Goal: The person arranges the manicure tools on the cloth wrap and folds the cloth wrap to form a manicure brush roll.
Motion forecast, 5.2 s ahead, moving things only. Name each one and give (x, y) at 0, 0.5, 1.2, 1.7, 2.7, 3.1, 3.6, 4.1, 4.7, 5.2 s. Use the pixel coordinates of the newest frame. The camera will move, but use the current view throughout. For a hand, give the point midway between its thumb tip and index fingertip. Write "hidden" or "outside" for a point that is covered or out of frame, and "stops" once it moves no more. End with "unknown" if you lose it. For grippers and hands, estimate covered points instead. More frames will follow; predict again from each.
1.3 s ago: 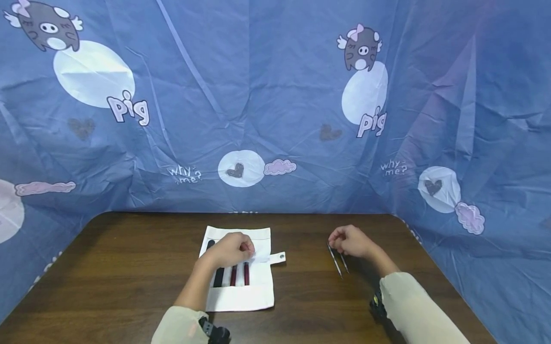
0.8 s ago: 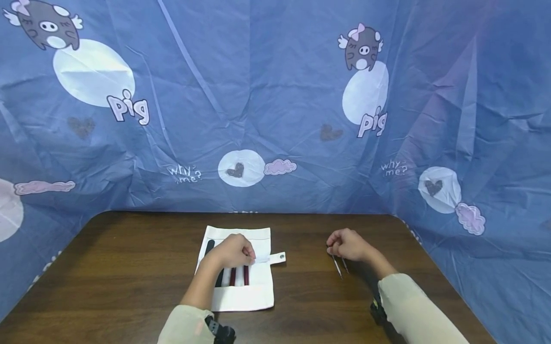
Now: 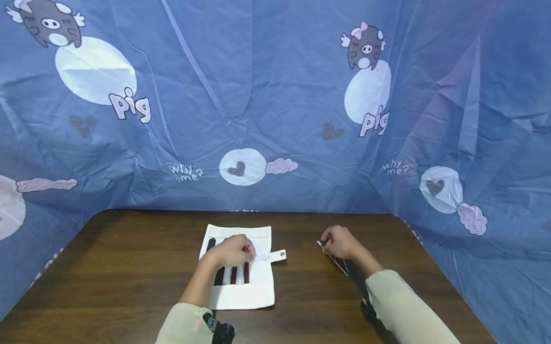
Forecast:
thin silver manicure brush: (332, 259) (323, 253) (289, 228) (266, 228) (259, 243) (259, 249) (256, 262) (255, 270) stops
right hand: (319, 243) (313, 235) (286, 209) (267, 209) (260, 227) (260, 230) (260, 239) (262, 238) (303, 221) (329, 229)

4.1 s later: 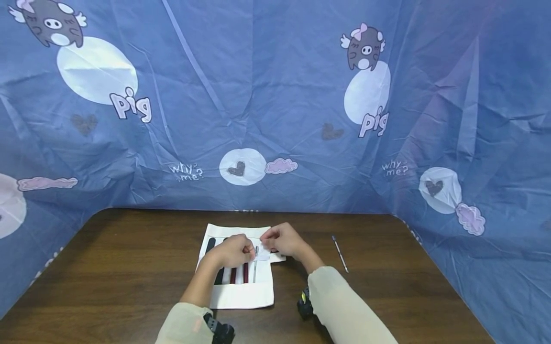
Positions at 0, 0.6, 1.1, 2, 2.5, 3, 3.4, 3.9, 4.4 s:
thin silver manicure brush: (340, 253) (340, 253) (340, 253) (343, 253) (341, 248) (335, 248) (312, 236) (284, 221) (268, 233)
right hand: (261, 238) (302, 221) (328, 229) (331, 236) (329, 240) (320, 233) (300, 218) (277, 202) (267, 211)

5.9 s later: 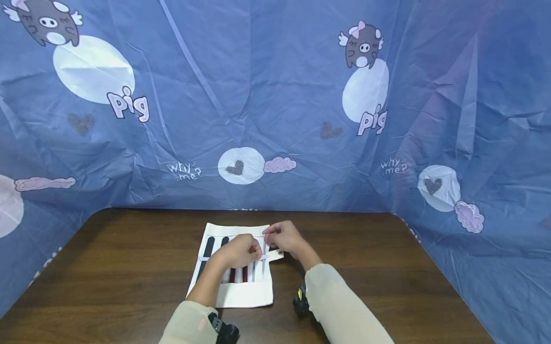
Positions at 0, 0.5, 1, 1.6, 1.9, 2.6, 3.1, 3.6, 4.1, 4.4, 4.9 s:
white cloth roll-up wrap: (235, 268) (235, 268) (234, 267) (236, 267) (236, 267) (235, 268) (233, 269) (241, 275) (241, 276) (245, 279) (258, 277)
left hand: (257, 253) (257, 253) (257, 253) (255, 242) (247, 234) (245, 238) (240, 239) (230, 251) (217, 260) (218, 266) (231, 280)
right hand: (263, 233) (263, 240) (265, 236) (270, 232) (264, 242) (246, 293) (254, 291) (279, 274) (261, 284) (259, 290) (283, 282)

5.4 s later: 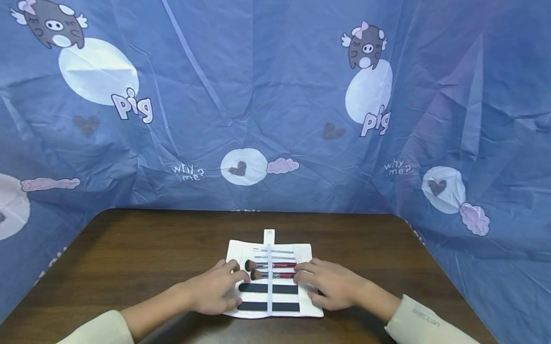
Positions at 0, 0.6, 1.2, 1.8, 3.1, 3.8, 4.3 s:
white cloth roll-up wrap: (270, 277) (275, 279) (276, 281) (275, 277) (274, 266) stops
left hand: (245, 285) (250, 288) (250, 290) (243, 298) (238, 261) (243, 261) (247, 276)
right hand: (296, 280) (297, 285) (297, 289) (304, 290) (306, 262) (303, 262) (300, 273)

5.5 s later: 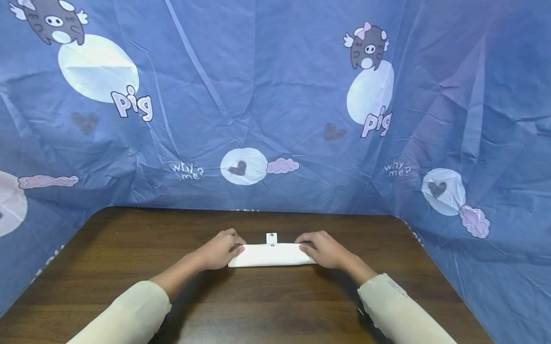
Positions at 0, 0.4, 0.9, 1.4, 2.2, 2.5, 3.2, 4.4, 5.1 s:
left hand: (244, 242) (246, 244) (260, 243) stops
right hand: (294, 242) (295, 244) (294, 244) (283, 244) (272, 235) (271, 232) (271, 239) (268, 244) (269, 244)

